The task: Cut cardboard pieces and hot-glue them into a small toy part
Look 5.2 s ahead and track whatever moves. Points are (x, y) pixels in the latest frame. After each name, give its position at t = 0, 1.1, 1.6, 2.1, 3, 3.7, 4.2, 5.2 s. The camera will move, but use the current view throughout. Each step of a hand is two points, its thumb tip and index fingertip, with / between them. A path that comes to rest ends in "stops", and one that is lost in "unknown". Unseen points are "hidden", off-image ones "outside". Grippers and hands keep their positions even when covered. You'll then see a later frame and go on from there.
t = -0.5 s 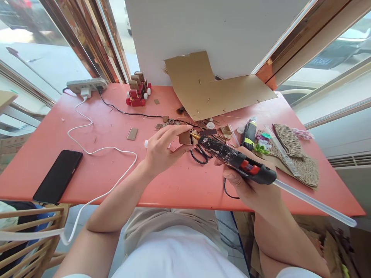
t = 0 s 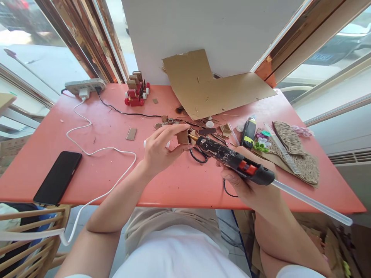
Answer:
small folded cardboard box piece: (184, 137) (185, 137) (184, 136) (177, 124) (185, 129) (182, 131) (181, 128) (181, 128)
black hot glue gun: (232, 158) (234, 167) (245, 170) (246, 156) hidden hidden hidden hidden
left hand: (192, 141)/(191, 130) (191, 143)/(187, 129) (191, 140)/(184, 127) (182, 133)/(173, 117) (188, 137)/(184, 125) (194, 135)/(191, 124) (188, 136)/(192, 120) (183, 140)/(186, 111)
right hand: (216, 169)/(217, 165) (214, 176)/(217, 172) (229, 183)/(215, 179) (240, 164)/(241, 157) (190, 144)/(189, 128) (180, 134)/(177, 127) (182, 135)/(178, 132) (182, 136)/(178, 132)

